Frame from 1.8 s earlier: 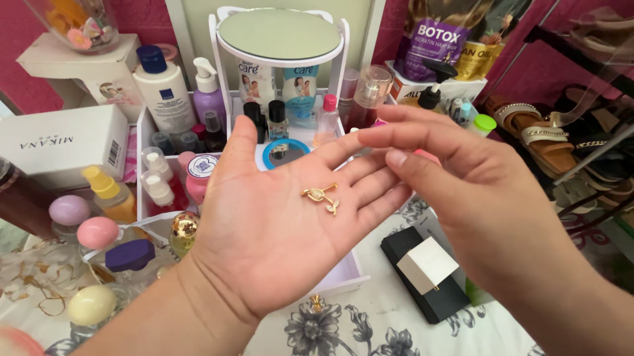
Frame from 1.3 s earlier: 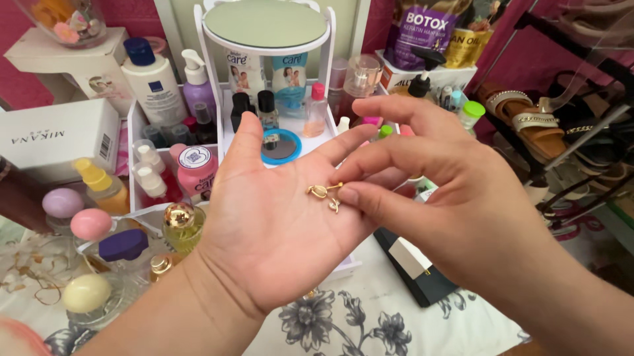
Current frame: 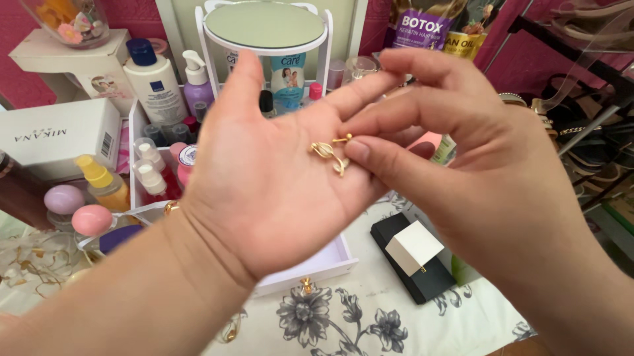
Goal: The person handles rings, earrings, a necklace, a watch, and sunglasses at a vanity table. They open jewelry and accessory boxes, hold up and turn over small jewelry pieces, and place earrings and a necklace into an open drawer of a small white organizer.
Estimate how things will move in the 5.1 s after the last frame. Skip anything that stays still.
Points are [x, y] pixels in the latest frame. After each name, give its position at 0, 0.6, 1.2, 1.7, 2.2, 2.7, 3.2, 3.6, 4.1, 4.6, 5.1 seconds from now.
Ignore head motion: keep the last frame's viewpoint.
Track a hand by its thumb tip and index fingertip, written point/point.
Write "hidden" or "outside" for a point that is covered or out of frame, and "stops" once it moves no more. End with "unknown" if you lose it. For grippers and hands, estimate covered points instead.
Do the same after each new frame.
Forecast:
gold rose-shaped earring: [328, 154] [315, 136] [310, 142] [310, 145] [325, 147] [309, 146] [325, 153] [324, 150] [298, 177] [313, 182] [303, 186]
small gold earring stud: [343, 138] [343, 112] [354, 112] [353, 114] [358, 121] [333, 132] [331, 138] [329, 142] [327, 148] [328, 157] hidden
left hand: [243, 46]/[411, 74] outside/[429, 52] [238, 6]/[429, 70] [237, 11]/[424, 74] [249, 19]/[427, 76] [236, 45]/[397, 81] [249, 59]/[397, 94] [248, 61]/[403, 100] [237, 68]/[389, 103] [247, 71]/[406, 103] [247, 91]/[387, 119]
right hand: [363, 159]/[361, 136] [366, 133]/[356, 116] [378, 130]/[352, 114] [375, 130]/[349, 116] [378, 138]/[354, 130] [343, 179]/[352, 141] [351, 169]/[352, 158] [355, 161]/[350, 164] [333, 165]/[331, 136] [348, 174]/[337, 152] [325, 202]/[319, 180]

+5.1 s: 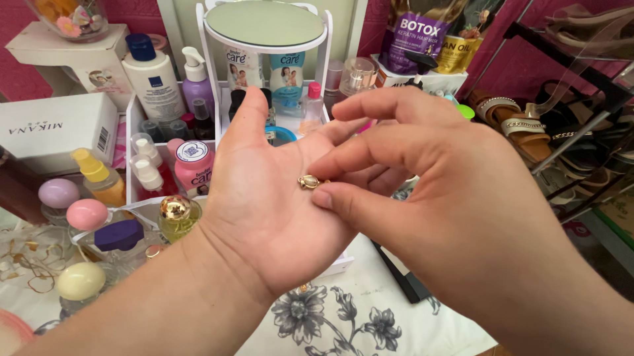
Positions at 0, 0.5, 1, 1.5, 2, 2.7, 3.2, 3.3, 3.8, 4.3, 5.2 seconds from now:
gold rose-shaped earring: [311, 182] [306, 234] [289, 237] [286, 250] [275, 261] stops
gold necklace with heart pendant: [222, 330] [222, 330] [222, 330] [222, 330] [238, 306] [242, 308] [235, 313] [232, 314] [195, 326] [204, 344] [221, 159]
left hand: [251, 88]/[389, 120] [270, 198]/[346, 202] [277, 273]/[317, 271] [266, 287]/[295, 286] [248, 315]/[230, 314] [236, 312]/[234, 307] [216, 285]/[226, 287] [211, 280]/[225, 286] [168, 340]/[181, 338] [194, 350]/[205, 345] [217, 147]/[246, 174]
right hand: [328, 200]/[323, 178] [316, 242]/[316, 232] [294, 240]/[295, 232] [293, 253]/[291, 241] [294, 242]/[286, 226] [285, 272]/[277, 261] [276, 293]/[263, 276] [272, 295]/[257, 275] [224, 301]/[216, 278] [237, 312]/[238, 307] [359, 125]/[347, 112]

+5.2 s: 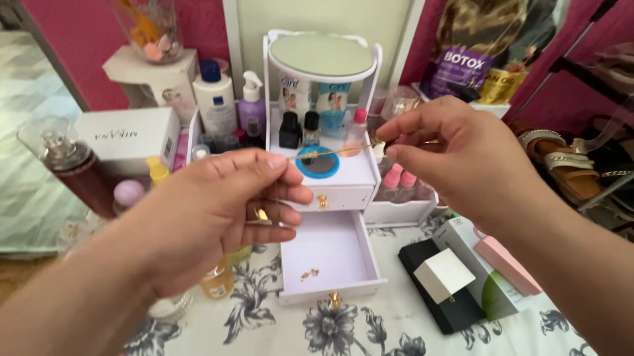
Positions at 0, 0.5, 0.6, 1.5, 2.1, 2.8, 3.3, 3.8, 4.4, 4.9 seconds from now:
gold necklace with heart pendant: [282, 173] [353, 134] [344, 116] [378, 155] [381, 89] [399, 77] [356, 118] [347, 127] [386, 88] [397, 72]
left hand: [274, 162]/[294, 188] [294, 145]/[313, 147] [288, 141]/[304, 145] outside [387, 54]/[384, 75] [380, 50]/[393, 80] [387, 37]/[380, 57] [362, 113]/[347, 123] [375, 45]/[407, 18] [368, 80]/[387, 44]
right hand: [398, 152]/[387, 140] [463, 73]/[453, 88] [479, 66]/[473, 81] outside/[449, 28] [401, 80]/[405, 82] [433, 68]/[411, 81] [419, 62]/[382, 76] [459, 58]/[452, 90] [439, 86]/[400, 87] [426, 92]/[390, 101]

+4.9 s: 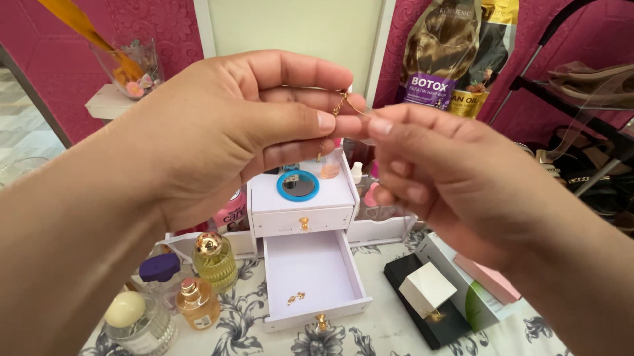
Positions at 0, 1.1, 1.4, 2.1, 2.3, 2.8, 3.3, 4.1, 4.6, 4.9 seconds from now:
gold necklace with heart pendant: [352, 107] [350, 125] [375, 199] [347, 159] [357, 129] [321, 78] [318, 86] [297, 103] [297, 141] [302, 144]
left hand: [325, 116]/[342, 84] [311, 111]/[317, 79] [317, 124]/[352, 145] [353, 161]/[403, 194] [337, 148]/[390, 171] [300, 74]/[360, 76] [297, 113]/[350, 85] [282, 83]/[333, 53] [294, 139]/[365, 95] [261, 162]/[329, 116]
right hand: [379, 122]/[351, 130] [388, 133]/[353, 149] [370, 111]/[335, 125] [391, 66]/[377, 73] [442, 39]/[429, 45] [487, 33]/[464, 35] [484, 44]/[463, 42] [393, 120]/[384, 95] [407, 62]/[325, 150] [389, 87]/[373, 131]

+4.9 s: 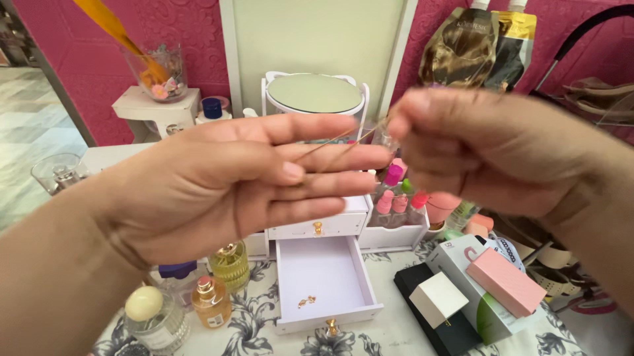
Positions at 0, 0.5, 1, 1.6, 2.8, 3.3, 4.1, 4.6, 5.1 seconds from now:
gold necklace with heart pendant: [332, 150] [410, 81] [398, 115] [406, 113] [374, 129] [384, 104] [425, 104] [442, 93] [456, 83]
left hand: [300, 167]/[361, 125] [320, 61]/[445, 114] [374, 104]/[445, 70] [371, 138]/[430, 76] [306, 67]/[393, 90] [316, 81]/[373, 88] [366, 140]/[399, 108] [383, 138]/[412, 131] [390, 108]/[483, 153]
right hand: [417, 98]/[399, 140] outside/[465, 23] [473, 17]/[454, 49] [449, 45]/[427, 72] [418, 47]/[397, 80] [444, 44]/[428, 66] [464, 39]/[452, 54] [487, 19]/[474, 40] outside

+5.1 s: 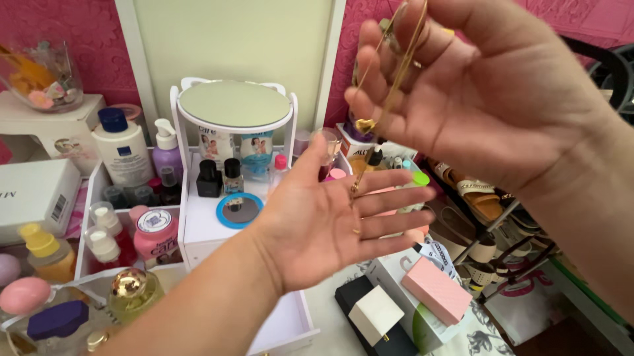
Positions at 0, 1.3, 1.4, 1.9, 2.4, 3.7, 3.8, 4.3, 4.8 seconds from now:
gold necklace with heart pendant: [378, 109] [383, 151] [378, 170] [283, 176] [269, 259] hidden hidden [281, 301] [258, 327]
left hand: [317, 129]/[411, 176] [309, 137]/[351, 148] [281, 113]/[331, 117] [197, 139]/[245, 130] [254, 232]/[292, 260] [319, 296]/[322, 294] [298, 294]/[301, 290] [244, 349]/[229, 310] [242, 341]/[244, 328]
right hand: [430, 2]/[418, 20] [401, 96]/[403, 120] [396, 106]/[397, 130] [362, 195]/[363, 216] [349, 114]/[342, 148] [321, 280]/[295, 284] [318, 279]/[295, 286] [289, 284]/[273, 290] [288, 290]/[260, 296]

